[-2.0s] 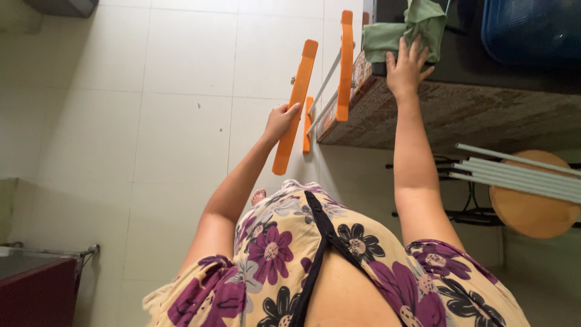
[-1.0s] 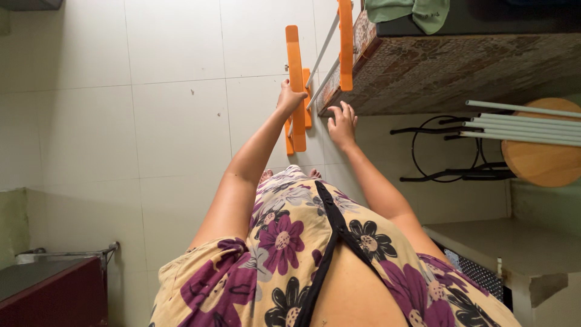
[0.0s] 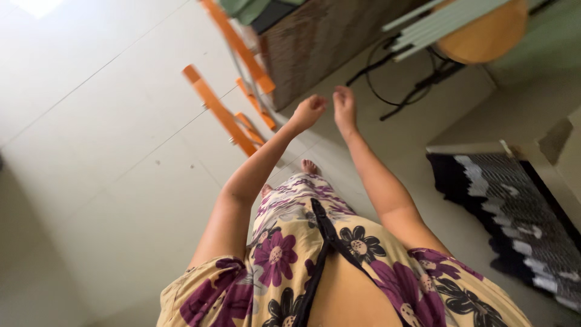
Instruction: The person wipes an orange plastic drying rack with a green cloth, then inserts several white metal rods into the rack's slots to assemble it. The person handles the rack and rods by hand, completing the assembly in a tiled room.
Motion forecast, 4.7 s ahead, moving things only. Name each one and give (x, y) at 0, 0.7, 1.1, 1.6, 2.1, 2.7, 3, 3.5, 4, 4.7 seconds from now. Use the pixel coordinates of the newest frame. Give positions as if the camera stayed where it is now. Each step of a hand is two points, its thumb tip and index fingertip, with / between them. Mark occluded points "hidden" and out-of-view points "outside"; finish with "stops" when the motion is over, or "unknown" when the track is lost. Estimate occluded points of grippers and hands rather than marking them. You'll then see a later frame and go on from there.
orange rack side frame with two white poles: (227, 120) (227, 120) (227, 120) (227, 120) (227, 120) (227, 120) (232, 104) (201, 110) (149, 138) (123, 143)
white metal rod: (458, 25) (449, 30) (450, 35) (389, 37) (295, 43) (299, 57) (304, 46) (290, 64) (206, 129) (162, 140)
left hand: (325, 106)/(326, 100) (339, 124)/(338, 122) (339, 125)/(337, 123) (348, 84)/(345, 77) (305, 60)/(303, 57) (233, 141)/(215, 121) (256, 124)/(245, 111) (192, 93)/(179, 83) unknown
right hand: (336, 90)/(337, 84) (400, 52)/(390, 57) (396, 58)/(395, 58) (365, 83)/(366, 76) (320, 73)/(319, 43) (288, 42)/(277, 38) (289, 62)/(288, 60) (279, 91)/(287, 100) (181, 130)/(175, 119) (102, 127)/(95, 121)

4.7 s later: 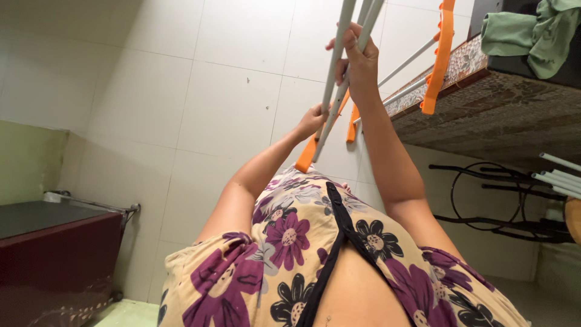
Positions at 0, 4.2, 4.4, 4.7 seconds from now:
orange rack side frame with two white poles: (338, 55) (199, 26) (196, 28) (201, 32)
white metal rod: (349, 77) (337, 107) (331, 112) (331, 120)
left hand: (331, 111)/(334, 109) outside/(188, 5) outside/(187, 13) outside/(187, 20)
right hand: (349, 33)/(337, 23) (293, 73)/(297, 88) (280, 80)/(289, 80) (280, 85)/(286, 88)

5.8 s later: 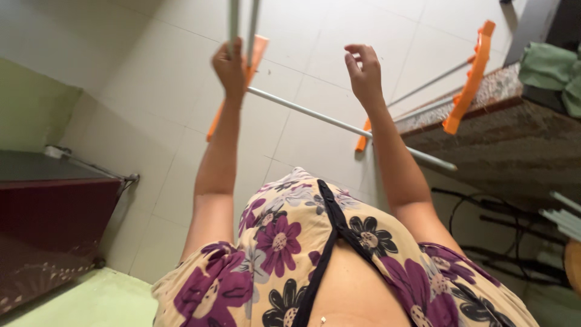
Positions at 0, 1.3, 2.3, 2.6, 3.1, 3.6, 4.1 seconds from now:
orange rack side frame with two white poles: (245, 41) (200, 48) (209, 51) (204, 45) (212, 53) (227, 55) (244, 66)
orange rack side frame with two white poles: (440, 91) (459, 91) (440, 76) stops
white metal rod: (350, 128) (349, 107) (351, 104) (334, 110) (310, 113) (318, 123) (311, 139)
left hand: (239, 39)/(239, 61) (178, 64)/(188, 92) (191, 60)/(199, 85) (198, 63)/(205, 86) (221, 81)/(219, 105) (231, 81)/(227, 105) (241, 91)/(239, 112)
right hand: (348, 53)/(346, 49) (455, 118)/(470, 119) (405, 96)/(411, 83) (322, 74)/(322, 66) (334, 29)/(336, 22) (415, 91)/(426, 83) (342, 45)/(340, 37)

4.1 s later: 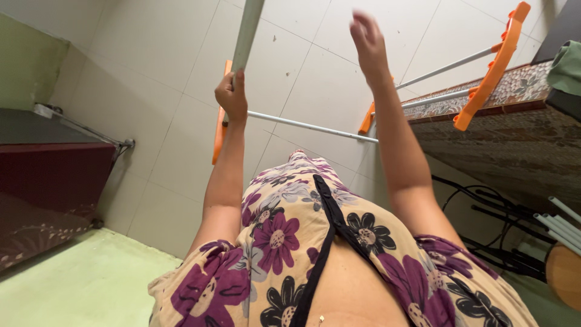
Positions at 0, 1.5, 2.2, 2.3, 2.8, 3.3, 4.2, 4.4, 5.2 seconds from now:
orange rack side frame with two white poles: (244, 41) (272, 79) (243, 72) (243, 71) (242, 71) (240, 70) (220, 85) stops
orange rack side frame with two white poles: (458, 80) (458, 80) (458, 80) (458, 80) (449, 69) (440, 76) (438, 121) (439, 133) (418, 154)
white metal rod: (311, 127) (333, 125) (318, 111) (316, 111) (318, 117) (307, 123) (315, 127) stops
left hand: (240, 69)/(236, 92) (288, 50)/(280, 54) (250, 70)/(244, 66) (249, 69)/(244, 66) (246, 66)/(237, 57) (244, 67)/(237, 53) (252, 77)/(240, 52) (285, 96)/(280, 73) (324, 135)/(325, 120)
right hand: (355, 27)/(354, 17) (291, 108)/(291, 101) (315, 109)/(316, 104) (336, 101)/(338, 93) (463, 88)/(489, 90) (443, 104)/(459, 100) (436, 151)/(452, 149) (432, 162)/(448, 161) (406, 183)/(420, 179)

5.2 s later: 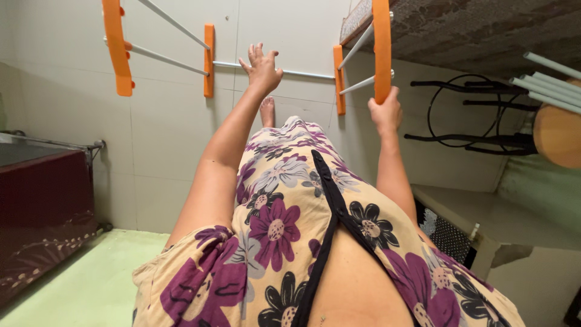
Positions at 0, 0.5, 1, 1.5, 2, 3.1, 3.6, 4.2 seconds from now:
orange rack side frame with two white poles: (150, 45) (150, 45) (150, 45) (151, 39) (156, 40) (158, 41) outside outside
orange rack side frame with two white poles: (370, 56) (373, 52) (373, 51) (376, 47) (376, 44) (376, 49) (376, 41) outside
left hand: (279, 73)/(276, 56) (271, 75)/(268, 59) (189, 36)/(156, 3) (159, 43)/(120, 13) (168, 45)/(128, 17) (175, 43)/(138, 17) (197, 47)/(172, 10) (294, 56)/(299, 33)
right hand: (374, 99)/(388, 90) (378, 83)/(386, 78) (373, 83)/(380, 75) (379, 78)/(385, 71) (381, 77)/(387, 69) (378, 83)/(383, 71) (369, 77)/(396, 53) (379, 46)/(413, 25)

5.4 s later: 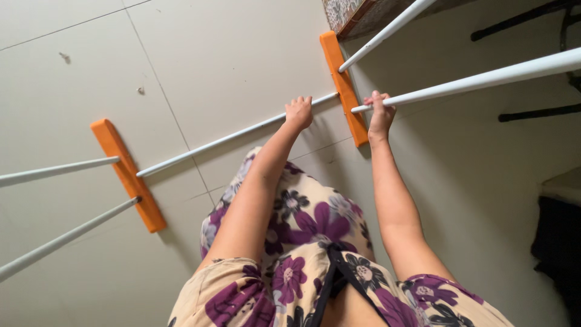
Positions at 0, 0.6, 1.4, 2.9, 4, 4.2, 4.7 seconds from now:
orange rack side frame with two white poles: (68, 195) (68, 195) (68, 195) (68, 195) (196, 82) (207, 80) (204, 89)
orange rack side frame with two white poles: (431, 64) (424, 61) (424, 60) outside outside outside (383, 0)
white metal rod: (238, 134) (239, 138) (235, 138) (286, 58) stops
left hand: (304, 112)/(309, 99) (305, 110)/(312, 102) (304, 108)/(313, 100) (368, 10)/(368, 4) (189, 90)/(173, 87) (198, 88)/(191, 84) (195, 95)/(188, 92)
right hand: (376, 92)/(374, 101) (381, 86)/(384, 100) (381, 91)/(387, 103) (438, 40)/(437, 35) outside (399, 2)/outside (396, 2)/outside

